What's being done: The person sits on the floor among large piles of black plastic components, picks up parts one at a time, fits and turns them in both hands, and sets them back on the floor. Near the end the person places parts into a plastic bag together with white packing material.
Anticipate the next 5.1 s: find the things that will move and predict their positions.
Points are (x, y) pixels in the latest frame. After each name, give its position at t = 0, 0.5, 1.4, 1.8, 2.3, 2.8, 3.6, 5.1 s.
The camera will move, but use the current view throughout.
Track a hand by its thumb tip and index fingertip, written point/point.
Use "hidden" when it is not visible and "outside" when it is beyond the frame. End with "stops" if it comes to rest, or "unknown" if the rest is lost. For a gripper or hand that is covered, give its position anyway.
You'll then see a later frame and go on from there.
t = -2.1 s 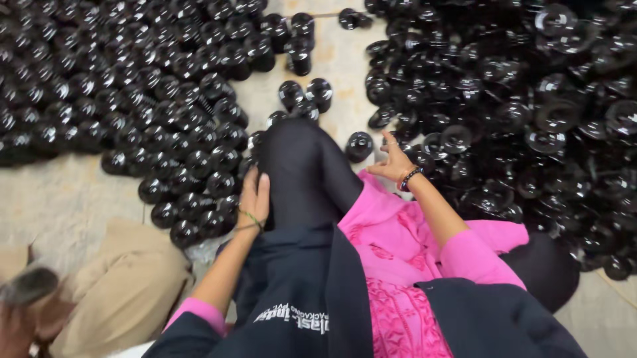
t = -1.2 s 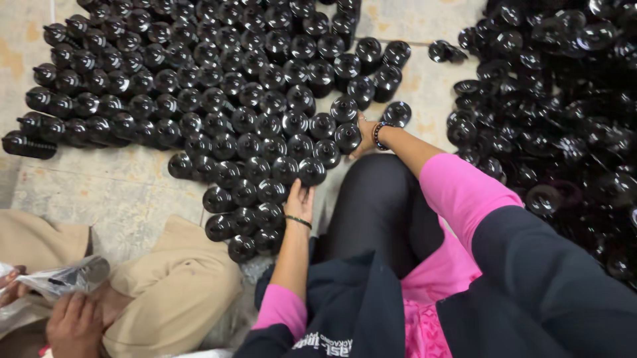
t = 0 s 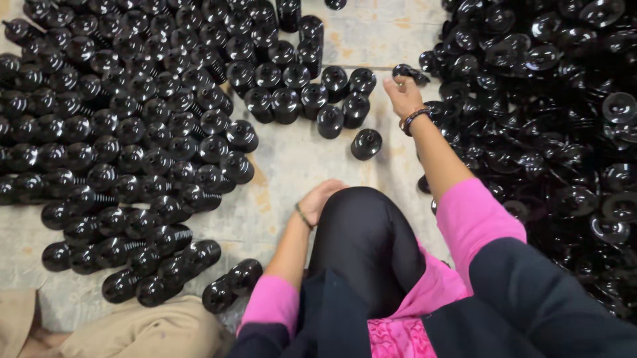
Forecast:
stack of black plastic discs: (365, 144) (354, 143) (293, 176) stops
bunch of black disc stacks: (323, 99) (309, 108) (245, 157) (245, 157) (245, 157) hidden hidden hidden
left hand: (340, 179)/(352, 186) (396, 166)/(401, 150) (325, 180)/(330, 179) (377, 254)/(362, 221) (266, 274)/(242, 286) (234, 222)/(208, 249) (397, 272)/(390, 259) (384, 279)/(365, 232)
right hand: (375, 71)/(390, 66) (315, 75)/(325, 65) (423, 217)/(431, 206) (453, 287)/(458, 268) (431, 264)/(430, 242) (443, 263)/(448, 241) (497, 292)/(519, 278) outside

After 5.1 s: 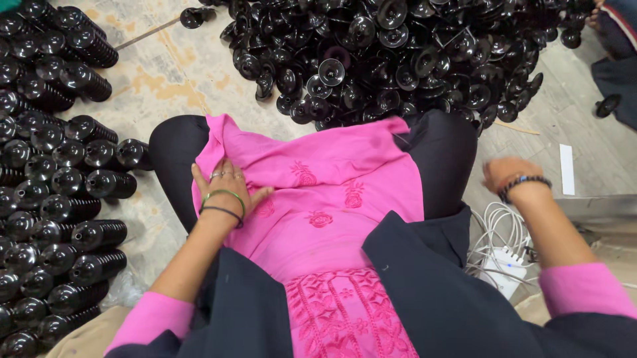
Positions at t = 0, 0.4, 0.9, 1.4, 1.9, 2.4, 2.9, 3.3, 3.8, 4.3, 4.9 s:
stack of black plastic discs: hidden hidden hidden hidden (316, 125) (270, 112) (263, 115) (293, 126) (268, 113) (298, 128) (289, 125)
left hand: (270, 189)/(233, 163) (284, 143)/(270, 122) (293, 209)/(282, 175) (281, 173)/(264, 154) (295, 113)/(307, 118) (282, 107)/(269, 104) (274, 102)/(266, 108) (298, 115)/(296, 112) (271, 101)/(259, 102) (298, 113)/(300, 114) (296, 114)/(287, 114)
right hand: (483, 176)/(488, 172) (382, 144)/(385, 137) (457, 244)/(462, 237) (328, 147)/(340, 133) (319, 129)/(330, 115) (313, 135)/(314, 120) (311, 128)/(304, 126) (309, 122)/(306, 120) (286, 142)/(276, 134) (316, 122)/(315, 120) (340, 100)/(331, 94)

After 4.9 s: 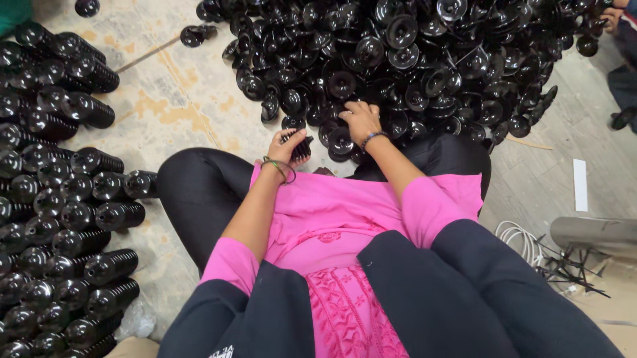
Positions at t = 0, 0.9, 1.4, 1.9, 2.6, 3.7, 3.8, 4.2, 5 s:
stack of black plastic discs: (297, 146) (309, 145) (298, 147) (305, 148) (306, 145) (314, 153) stops
left hand: (303, 133)/(294, 132) (315, 143)/(308, 132) (304, 135)/(296, 131) (308, 140)/(306, 133) (299, 127)/(301, 121) (297, 132)/(294, 128) (302, 136)/(304, 132) (285, 120)/(296, 131) (271, 120)/(282, 127)
right hand: (348, 117)/(339, 111) (333, 137)/(330, 133) (335, 131)/(340, 129) (327, 140)/(322, 136) (323, 143)/(321, 139) (324, 138)/(326, 135) (312, 150)/(312, 147) (337, 143)/(334, 138) (311, 149)/(308, 145)

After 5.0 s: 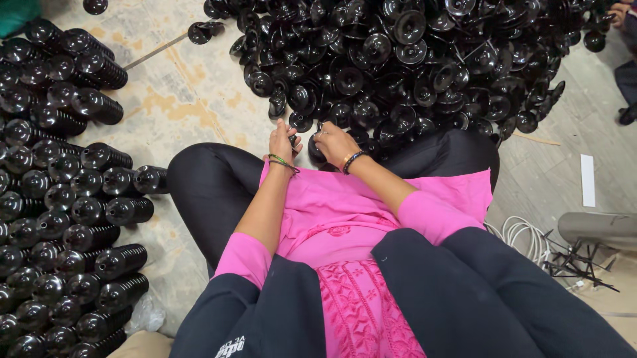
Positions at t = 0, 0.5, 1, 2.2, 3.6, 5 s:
stack of black plastic discs: (317, 149) (317, 151) (308, 147) (207, 131) stops
stack of black plastic discs: hidden hidden hidden (298, 146) (323, 154) (323, 154)
black plastic disc: hidden hidden hidden hidden (300, 120) (312, 133)
left hand: (279, 116)/(289, 124) (280, 116)/(289, 125) (317, 147)/(309, 126) (278, 123)/(304, 128) (306, 103)/(293, 98) (301, 124)/(310, 115)
right hand: (318, 146)/(315, 141) (316, 149)/(314, 142) (319, 164)/(323, 138) (307, 160)/(309, 149) (326, 139)/(324, 121) (322, 130)/(318, 128)

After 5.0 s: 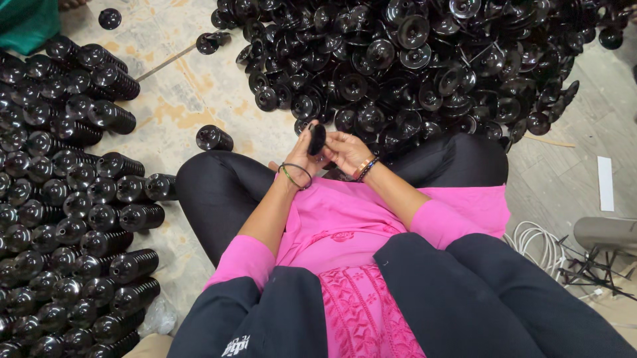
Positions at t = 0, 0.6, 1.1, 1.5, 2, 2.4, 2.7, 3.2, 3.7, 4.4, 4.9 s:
black plastic disc: hidden hidden hidden (310, 127) (307, 138) (303, 132) (305, 135) (314, 141) (325, 144) hidden hidden
left hand: (306, 130)/(315, 122) (319, 131)/(321, 127) (303, 130)/(303, 131) (311, 128)/(309, 113) (310, 137)/(299, 128) (305, 125)/(294, 122) (307, 122)/(287, 122) (310, 143)/(308, 129) (319, 143)/(317, 125) (316, 144)/(312, 132) (314, 133)/(308, 130)
right hand: (327, 136)/(323, 134) (329, 139)/(324, 134) (329, 157)/(323, 155) (330, 159)/(323, 152) (321, 110)/(321, 98) (315, 113)/(308, 101) (328, 107)/(331, 101) (320, 144)/(316, 130) (330, 148)/(324, 136) (332, 156)/(328, 153) (330, 132)/(326, 129)

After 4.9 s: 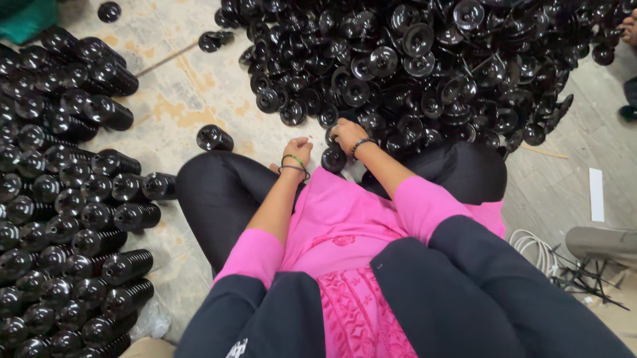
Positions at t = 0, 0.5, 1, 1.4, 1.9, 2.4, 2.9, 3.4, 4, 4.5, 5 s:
black plastic disc: (333, 135) (297, 149) (304, 146) (318, 144) hidden hidden hidden hidden hidden hidden hidden
black plastic disc: hidden hidden hidden hidden (306, 107) (306, 107) (304, 115) (321, 152) hidden hidden hidden
left hand: (315, 136)/(308, 132) (279, 119)/(293, 124) (286, 120)/(309, 124) (296, 116)/(320, 118) (288, 119)/(305, 129) (283, 119)/(301, 128) (285, 121)/(297, 126) (302, 126)/(328, 132) (310, 127)/(315, 137) (310, 133)/(304, 126) (336, 170)/(335, 141)
right hand: (331, 136)/(326, 133) (315, 121)/(320, 100) (313, 149)/(311, 138) (329, 141)/(326, 132) (333, 160)/(329, 155) (314, 133)/(320, 128) (308, 116)/(316, 111) (324, 163)/(328, 143) (332, 172)/(326, 158) (340, 155)/(345, 136) (350, 147)/(352, 138)

